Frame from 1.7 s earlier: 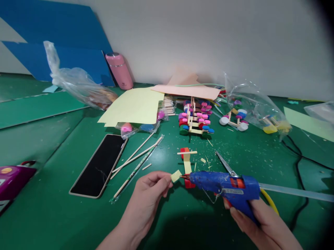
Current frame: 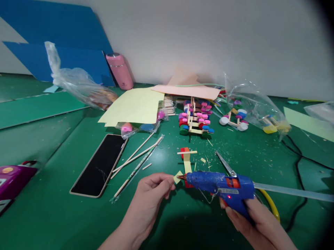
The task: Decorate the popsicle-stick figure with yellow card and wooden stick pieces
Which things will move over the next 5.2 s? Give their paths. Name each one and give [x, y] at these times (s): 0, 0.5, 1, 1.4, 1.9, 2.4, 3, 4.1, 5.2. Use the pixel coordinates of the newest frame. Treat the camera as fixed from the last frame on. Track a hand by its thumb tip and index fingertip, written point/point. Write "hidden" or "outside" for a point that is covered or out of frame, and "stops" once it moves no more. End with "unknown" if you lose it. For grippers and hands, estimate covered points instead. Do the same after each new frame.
blue hot glue gun: [228, 187] [229, 188] [230, 188] [234, 185] [234, 183] [245, 171] [248, 154] stops
small yellow card piece: [178, 177] [179, 176] [176, 176] [177, 177] [179, 178] [179, 178] [167, 159] hidden hidden
left hand: [175, 177]/[176, 183] [175, 178]/[176, 182] [172, 176]/[173, 182] [172, 177]/[173, 182] [175, 178]/[176, 183] [175, 177]/[175, 183] [162, 160]/[163, 164] [176, 144]/[176, 148] [186, 159]/[181, 159]

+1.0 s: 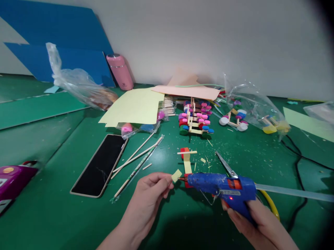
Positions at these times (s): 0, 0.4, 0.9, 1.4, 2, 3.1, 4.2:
blue hot glue gun: [230, 188] [234, 185] [233, 183] [244, 170] [248, 154] stops
small yellow card piece: [176, 176] [177, 177] [179, 178] [179, 177] [167, 159] hidden hidden
left hand: [172, 176]/[173, 182] [172, 177]/[174, 182] [175, 178]/[176, 183] [175, 177]/[175, 183] [162, 160]/[163, 164] [176, 144]/[176, 148] [186, 158]/[181, 159]
right hand: [231, 206]/[226, 202] [233, 202]/[227, 200] [232, 200]/[225, 196] [238, 194]/[239, 194] [251, 164]/[249, 164] [204, 157]/[201, 149] [203, 161]/[199, 152]

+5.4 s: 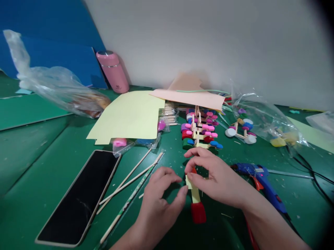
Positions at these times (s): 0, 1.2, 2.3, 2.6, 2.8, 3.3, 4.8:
small yellow card piece: [188, 183] [186, 179] [185, 176] [185, 178] [185, 179] [187, 179] [193, 189]
popsicle-stick figure with red bottle-cap wheels: [196, 194] [192, 194] [190, 194] [191, 194] [191, 195] [191, 195] [198, 202]
left hand: [182, 186]/[184, 184] [186, 184]/[189, 187] [186, 181]/[185, 190] [185, 181]/[183, 191] [182, 181]/[181, 189] [183, 181]/[191, 177] [188, 190]/[188, 195]
right hand: [192, 176]/[188, 179] [191, 177]/[182, 176] [193, 180]/[183, 171] [192, 179]/[185, 180] [191, 180]/[186, 183] [191, 184]/[185, 172] [197, 193]/[189, 175]

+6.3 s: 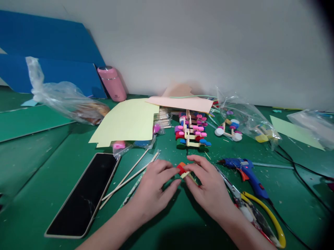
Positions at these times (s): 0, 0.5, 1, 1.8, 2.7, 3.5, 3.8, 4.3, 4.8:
small yellow card piece: [183, 176] [183, 175] [182, 174] [186, 178] [185, 177] [184, 177] [185, 178] [189, 175] [185, 167]
popsicle-stick figure with red bottle-cap wheels: [184, 175] [183, 174] [188, 184] [179, 192] [182, 194] [182, 195] [181, 194] [182, 187] [179, 181]
left hand: [178, 180]/[182, 176] [184, 173]/[183, 186] [182, 173]/[180, 178] [188, 172]/[185, 179] [188, 177]/[188, 179] [187, 180]/[188, 185] [189, 179]/[188, 185] [192, 174]/[189, 181] [175, 181]/[177, 168]
right hand: [189, 176]/[183, 170] [187, 177]/[181, 168] [187, 176]/[182, 167] [189, 185]/[187, 168] [188, 189]/[188, 168] [190, 188]/[189, 168] [190, 191]/[189, 169] [205, 196]/[204, 175] [211, 182]/[209, 184]

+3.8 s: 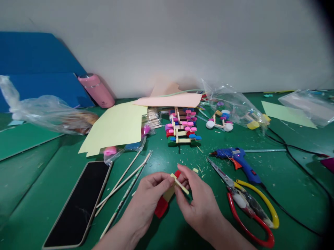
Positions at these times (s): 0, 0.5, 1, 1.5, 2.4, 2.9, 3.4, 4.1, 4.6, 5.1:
small yellow card piece: [173, 176] [176, 173] [173, 165] [176, 168] [169, 188] [169, 181] [163, 177] [170, 183] [175, 188] [173, 188]
popsicle-stick figure with red bottle-cap wheels: [169, 192] [170, 186] [169, 180] [167, 180] [161, 184] [162, 186] [150, 199] [161, 211] [166, 217] [168, 219]
scissors with red and yellow handles: [233, 187] [233, 187] [233, 187] [233, 187] [233, 187] [240, 192] [219, 202] [222, 187] stops
left hand: [176, 177]/[176, 183] [178, 172]/[177, 178] [164, 180]/[166, 167] [153, 184]/[158, 171] [160, 200]/[157, 177] [167, 188]/[171, 181] [159, 181]/[163, 181] [168, 185]/[174, 190] [171, 189]/[177, 202] [172, 190]/[179, 201]
right hand: [179, 188]/[176, 167] [192, 191]/[191, 170] [198, 176]/[197, 178] [185, 185]/[180, 177] [256, 212]/[249, 192] [252, 209]/[245, 190] [224, 235]/[216, 199] [237, 203]/[230, 178] [241, 199]/[231, 177] [241, 198]/[233, 176]

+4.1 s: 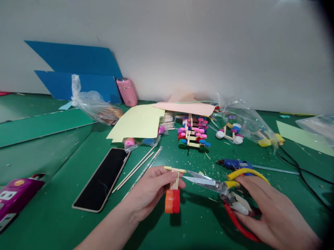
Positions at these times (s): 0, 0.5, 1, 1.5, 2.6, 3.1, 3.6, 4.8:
small yellow card piece: [182, 171] [186, 176] [185, 175] [186, 174] stops
popsicle-stick figure with red bottle-cap wheels: [173, 190] [177, 195] [179, 197] [181, 197] [181, 199] [182, 197] stops
scissors with red and yellow handles: [225, 190] [226, 188] [227, 187] [229, 184] [230, 183] [228, 183] [230, 181] [232, 179]
left hand: [180, 172]/[184, 178] [183, 175]/[187, 187] [183, 176]/[188, 186] [184, 175]/[190, 185] [185, 177]/[190, 186] [185, 174]/[189, 183] [184, 174]/[191, 188] [185, 174]/[191, 187]
right hand: [239, 207]/[234, 182] [243, 203]/[236, 181] [243, 202]/[237, 180] [244, 198]/[236, 177] [247, 191]/[239, 177] [242, 197]/[236, 175] [244, 194]/[239, 173] [249, 184]/[240, 172]

